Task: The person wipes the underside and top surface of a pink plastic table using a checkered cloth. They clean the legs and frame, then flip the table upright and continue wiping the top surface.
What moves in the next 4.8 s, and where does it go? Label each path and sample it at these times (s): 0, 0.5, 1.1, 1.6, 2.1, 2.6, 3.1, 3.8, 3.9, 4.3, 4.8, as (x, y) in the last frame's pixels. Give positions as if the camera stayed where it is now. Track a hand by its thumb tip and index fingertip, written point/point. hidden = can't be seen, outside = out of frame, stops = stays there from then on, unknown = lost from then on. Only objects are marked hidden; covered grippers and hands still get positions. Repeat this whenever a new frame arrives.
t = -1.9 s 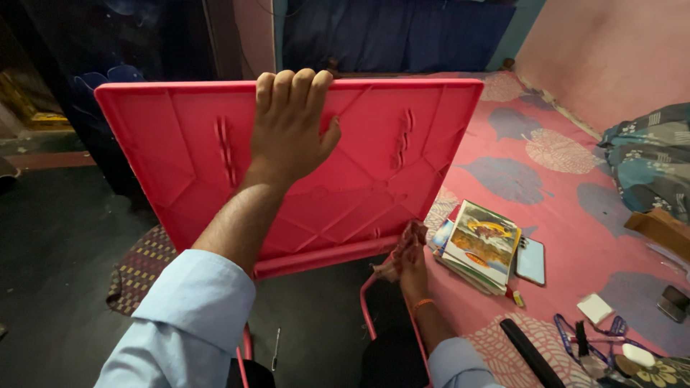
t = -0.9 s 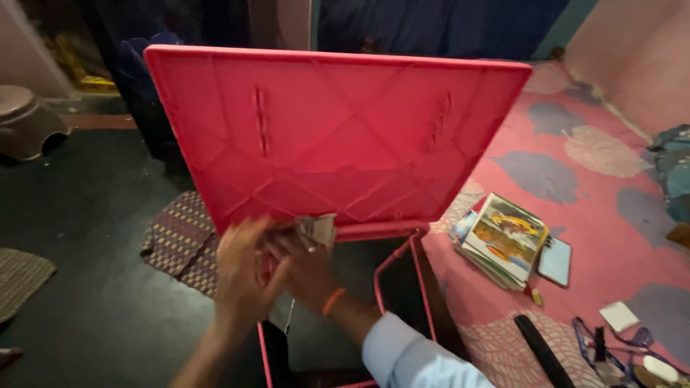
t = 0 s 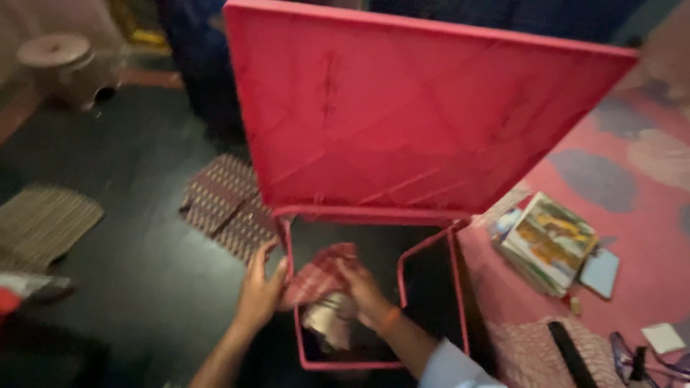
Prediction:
red checkered cloth: (323, 289) (462, 292) (446, 245) (436, 286) (342, 269) (322, 225) (332, 215) (330, 220) (333, 220) (323, 223) (312, 221)
left hand: (284, 264)/(273, 243) (365, 348)/(363, 317) (365, 368)/(367, 351) (366, 327)/(360, 277) (308, 270)/(309, 272) (296, 214)/(296, 205) (311, 218)/(323, 206) (302, 210)/(307, 206) (304, 208)/(309, 201) (307, 210)/(310, 204) (303, 214)/(306, 207)
right hand: (342, 263)/(327, 263) (464, 307)/(469, 286) (432, 263)/(429, 254) (410, 297)/(394, 289) (370, 255)/(362, 244) (344, 221)/(364, 201) (343, 221)/(352, 193) (358, 211)/(354, 197) (361, 211)/(356, 200) (343, 219)/(343, 208) (321, 230)/(323, 210)

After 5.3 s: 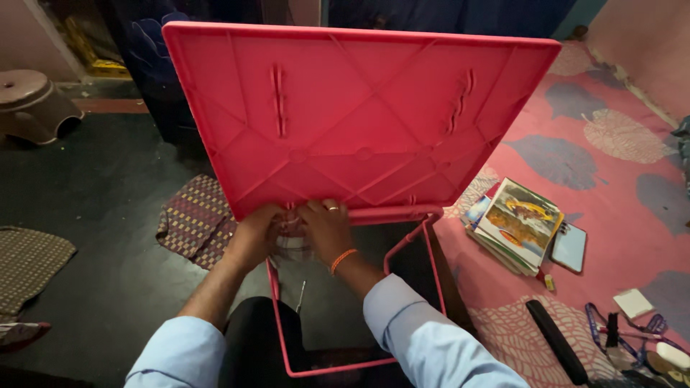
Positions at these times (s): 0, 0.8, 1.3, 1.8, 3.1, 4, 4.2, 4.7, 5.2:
red checkered cloth: (291, 230) (289, 225) (288, 228) (294, 228) (347, 234) (310, 213) (307, 213) (310, 211) (325, 215)
left hand: (278, 223)/(284, 213) (281, 227)/(284, 213) (274, 231)/(282, 215) (283, 224)/(288, 212) (334, 244)/(319, 214) (297, 236)/(276, 210) (296, 238)/(275, 209) (303, 230)/(277, 205) (295, 234)/(290, 227)
right hand: (302, 225)/(299, 214) (299, 227)/(298, 203) (301, 228)/(294, 210) (306, 216)/(305, 208) (357, 245)/(372, 224) (321, 224)/(326, 209) (321, 217)/(323, 210) (319, 213)/(325, 206) (310, 233)/(323, 200)

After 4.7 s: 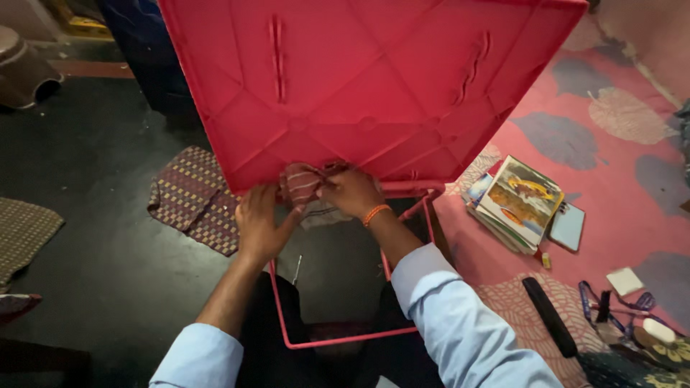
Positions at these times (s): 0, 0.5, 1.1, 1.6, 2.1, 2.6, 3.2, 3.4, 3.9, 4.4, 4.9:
red checkered cloth: (308, 192) (324, 197) (380, 236) (308, 204) (307, 210) (293, 209) (263, 222) (270, 216) (303, 214) (309, 208) (295, 217)
left hand: (301, 211)/(275, 185) (293, 215)/(289, 208) (342, 261)/(343, 247) (294, 228)/(293, 231) (303, 219)/(301, 218) (269, 216)/(270, 207) (237, 190)/(234, 201) (255, 184)/(247, 188) (291, 204)/(291, 200) (292, 186)/(278, 187) (285, 196)/(269, 185)
right hand: (318, 194)/(325, 187) (308, 214)/(322, 181) (381, 251)/(402, 225) (311, 222)/(327, 178) (318, 206)/(320, 177) (306, 228)/(314, 191) (322, 274)/(328, 244) (323, 269)/(328, 243) (326, 267)/(332, 248) (315, 248)/(316, 225) (302, 201)/(296, 187)

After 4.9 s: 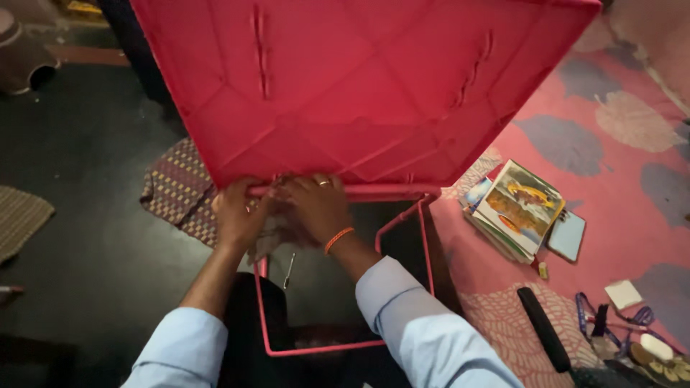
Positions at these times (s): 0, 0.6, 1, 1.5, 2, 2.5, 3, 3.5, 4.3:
red checkered cloth: (282, 216) (282, 214) (279, 211) (281, 212) (281, 210) (270, 213) (283, 216) (284, 215) (328, 223)
left hand: (273, 193)/(257, 181) (263, 198)/(258, 186) (262, 198)/(256, 187) (263, 199)/(258, 187) (261, 205)/(260, 185) (260, 200)/(258, 188) stops
right hand: (290, 199)/(285, 184) (287, 201)/(288, 188) (291, 195)/(287, 190) (291, 194)/(283, 183) (288, 200)/(291, 188) (283, 195)/(282, 186) (282, 201)/(287, 193) (304, 196)/(296, 186) (343, 223)/(329, 210)

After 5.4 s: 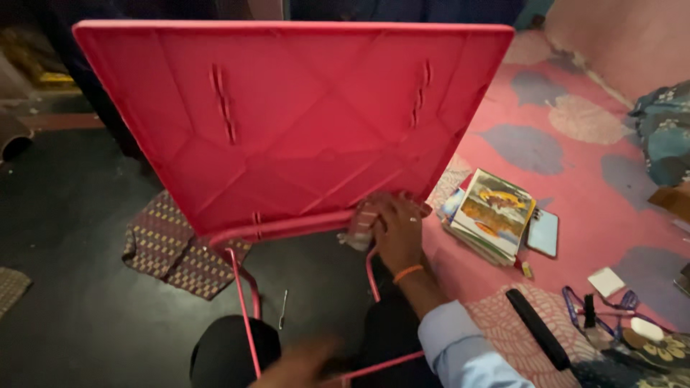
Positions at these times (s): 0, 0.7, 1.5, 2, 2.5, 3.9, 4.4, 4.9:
red checkered cloth: (367, 221) (355, 224) (347, 228) (345, 229) (368, 230) (359, 239) (471, 271) (392, 257)
left hand: (339, 377)/(333, 338) outside/(335, 369) outside/(333, 370) outside/(334, 373) outside (314, 334)/(306, 295) (361, 386)/(358, 345) outside/(375, 352)
right hand: (376, 220)/(379, 203) (367, 226)/(379, 197) (366, 218)/(362, 201) (360, 219)/(357, 203) (383, 234)/(376, 205) (371, 236)/(369, 215) (437, 263)/(429, 252) (398, 239)/(393, 236)

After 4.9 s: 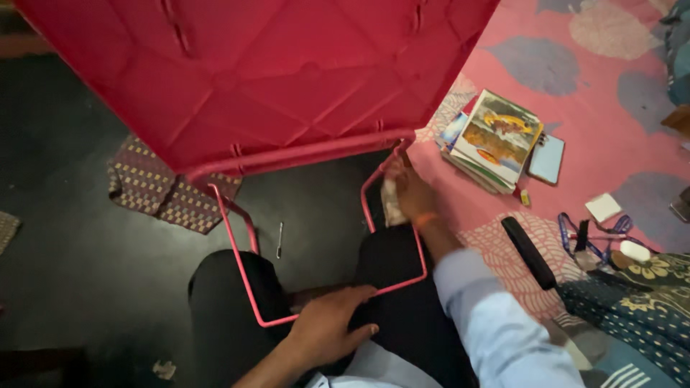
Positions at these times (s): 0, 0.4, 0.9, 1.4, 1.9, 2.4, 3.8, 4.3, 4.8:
red checkered cloth: (392, 194) (391, 191) (396, 144) (387, 140) (377, 131) (415, 161) (415, 194) (388, 187) (336, 319)
left hand: (374, 331)/(373, 289) (370, 331)/(372, 294) (368, 331)/(370, 291) (371, 327)/(370, 287) (369, 331)/(370, 292) (368, 330)/(371, 292) (339, 331)/(344, 297) (299, 302)/(295, 260) (228, 252)/(218, 224)
right hand: (399, 175)/(394, 172) (395, 173)/(391, 169) (403, 146)/(406, 132) (398, 130)/(399, 124) (378, 138)/(374, 127) (431, 146)/(429, 133) (417, 180)/(403, 178) (388, 182)/(383, 166) (334, 323)/(331, 331)

